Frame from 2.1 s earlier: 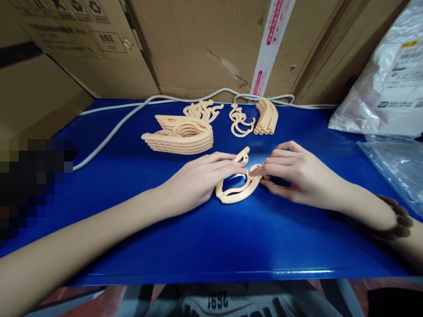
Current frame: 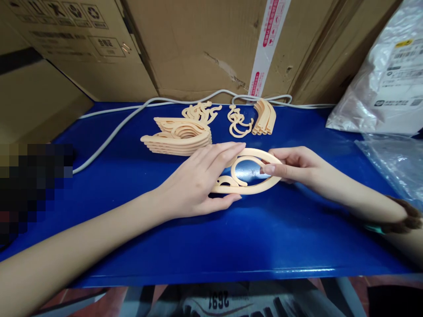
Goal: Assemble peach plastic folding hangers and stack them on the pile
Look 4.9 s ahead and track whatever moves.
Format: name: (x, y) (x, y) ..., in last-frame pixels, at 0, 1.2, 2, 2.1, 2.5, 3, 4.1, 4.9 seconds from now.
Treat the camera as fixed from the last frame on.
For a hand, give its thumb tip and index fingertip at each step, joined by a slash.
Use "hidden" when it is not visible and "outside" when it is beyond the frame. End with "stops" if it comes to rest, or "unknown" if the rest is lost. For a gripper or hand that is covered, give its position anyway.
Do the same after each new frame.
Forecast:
peach plastic folded hanger: (245, 172) (186, 101) (176, 126) stops
left hand: (238, 193)/(249, 148) (186, 130)/(178, 64) (173, 140)/(182, 110) (176, 141)/(183, 112) stops
right hand: (260, 167)/(270, 178) (256, 178)/(249, 170) (251, 186)/(241, 169) stops

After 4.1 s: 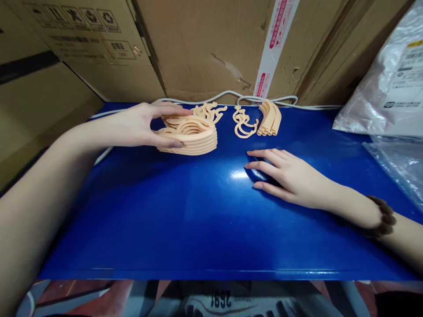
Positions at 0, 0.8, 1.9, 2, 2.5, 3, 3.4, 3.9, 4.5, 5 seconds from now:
curved peach plastic hanger arm: hidden hidden hidden hidden hidden hidden hidden (277, 116) (286, 112) (259, 161)
left hand: (186, 144)/(192, 113) (183, 143)/(191, 113) (242, 203)/(247, 169) (241, 203)/(247, 170) (241, 204)/(247, 170) (237, 192)/(247, 171) (238, 193)/(247, 172) (239, 192)/(248, 172) (238, 191)/(246, 172) (239, 187)/(247, 149)
right hand: (256, 186)/(246, 169) (257, 186)/(246, 170) (258, 181)/(249, 162) (258, 181)/(248, 162) (257, 181)/(248, 162) (258, 182)/(248, 163) (282, 109)/(286, 107) (273, 115)/(281, 110) (281, 109)/(288, 101) (258, 159)/(259, 147)

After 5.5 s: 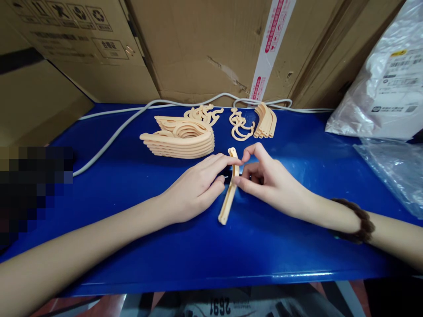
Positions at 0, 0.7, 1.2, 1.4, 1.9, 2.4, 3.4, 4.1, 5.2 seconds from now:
curved peach plastic hanger arm: (232, 185) (219, 184) (219, 184) (221, 186) (228, 183) (223, 182) (219, 180) stops
peach plastic hanger hook: hidden hidden hidden (239, 111) (252, 140) (259, 143) (262, 144) (263, 145) (261, 150)
left hand: (224, 175)/(243, 165) (226, 180)/(233, 177) (231, 180)/(231, 181) (235, 181)/(237, 174) (241, 178)/(233, 172) (244, 179)/(228, 174) (233, 174)/(230, 174) (239, 176)/(241, 164) (240, 179)/(243, 165)
right hand: (235, 178)/(244, 165) (240, 121)/(240, 124) (239, 118)/(237, 115) (246, 111)/(244, 109) (247, 150)/(251, 157) (251, 154)/(255, 148) (256, 153)/(253, 137) (257, 154)/(252, 137) (255, 159)/(246, 139)

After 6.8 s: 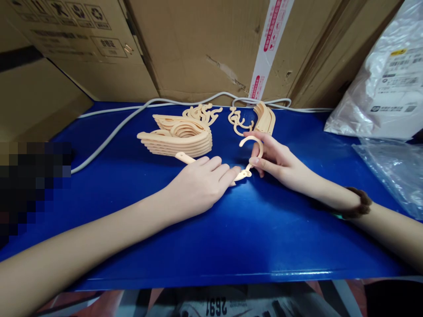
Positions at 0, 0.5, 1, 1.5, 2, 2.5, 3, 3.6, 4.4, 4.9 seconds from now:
curved peach plastic hanger arm: (213, 174) (214, 176) (212, 175) (213, 175) (218, 181) (204, 169) (209, 179) (208, 175) (208, 173) (210, 172)
peach plastic hanger hook: (259, 150) (258, 152) (260, 150) (263, 150) (263, 153) (259, 167) (265, 171) (261, 173) (263, 144) (266, 147)
left hand: (231, 178)/(237, 168) (233, 180)/(240, 169) (236, 180)/(241, 165) (233, 177)/(242, 162) (239, 184)/(242, 172) (229, 170)/(234, 159) (231, 180)/(239, 170) (230, 176)/(238, 168) (232, 172)/(238, 165) (232, 171)/(238, 161)
right hand: (249, 160)/(241, 138) (249, 161)/(240, 141) (250, 158)/(242, 139) (253, 157)/(244, 136) (254, 161)/(241, 141) (252, 167)/(233, 154) (252, 147)/(245, 149) (253, 170)/(272, 170) (262, 147)/(267, 156) (259, 151)/(257, 140)

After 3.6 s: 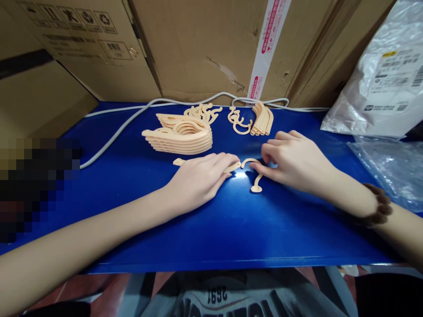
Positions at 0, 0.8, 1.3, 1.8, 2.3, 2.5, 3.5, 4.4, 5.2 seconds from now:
curved peach plastic hanger arm: (208, 170) (208, 168) (210, 167) (212, 168) (215, 168) (217, 169) (211, 172) (205, 184) (211, 192)
peach plastic hanger hook: (258, 168) (259, 140) (263, 144) (260, 143) (258, 144) (256, 145) (258, 146) (254, 153) (237, 150)
left hand: (229, 171)/(236, 164) (231, 167)/(236, 161) (231, 166)/(236, 157) (232, 167)/(236, 153) (232, 171)/(239, 156) (232, 173)/(242, 155) (233, 175)/(245, 162) (241, 177)/(236, 182) (236, 172)/(239, 172)
right hand: (250, 165)/(268, 165) (258, 143)/(263, 151) (256, 147)/(254, 137) (255, 151)/(246, 129) (254, 153)/(244, 133) (253, 155)/(242, 134) (251, 157)/(243, 136) (255, 151)/(243, 133) (277, 129)/(284, 123)

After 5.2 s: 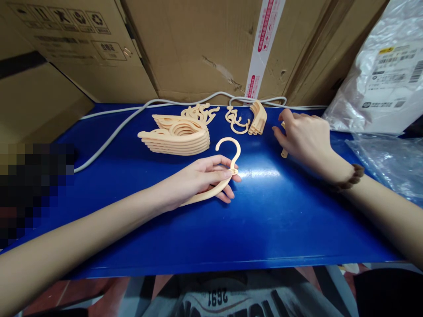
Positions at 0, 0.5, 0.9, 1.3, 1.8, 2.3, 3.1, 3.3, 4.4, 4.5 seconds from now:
curved peach plastic hanger arm: (210, 193) (208, 185) (206, 185) (205, 185) (206, 183) (208, 186) (207, 187) (206, 187) (209, 188) (209, 188)
peach plastic hanger hook: (235, 150) (233, 140) (231, 141) (230, 140) (230, 144) (234, 145) (231, 145) (231, 145) (235, 150) (236, 150)
curved peach plastic hanger arm: (287, 141) (291, 150) (270, 159) (260, 161) (257, 171) (259, 173) (257, 177) stops
left hand: (234, 172)/(237, 172) (233, 165)/(235, 162) (232, 163)/(237, 159) (232, 162)/(236, 158) (230, 157)/(234, 162) (233, 163)/(237, 164) (233, 165)/(234, 168) (232, 165)/(233, 168) (235, 168)/(242, 175) (235, 168)/(239, 180)
right hand: (275, 128)/(282, 121) (283, 144)/(285, 134) (262, 159)/(263, 161) (253, 154)/(249, 161) (241, 172)/(252, 173) (240, 174)/(249, 172) (239, 178)/(245, 180) (238, 175)/(246, 181) (236, 177)/(247, 186) (238, 176)/(249, 185)

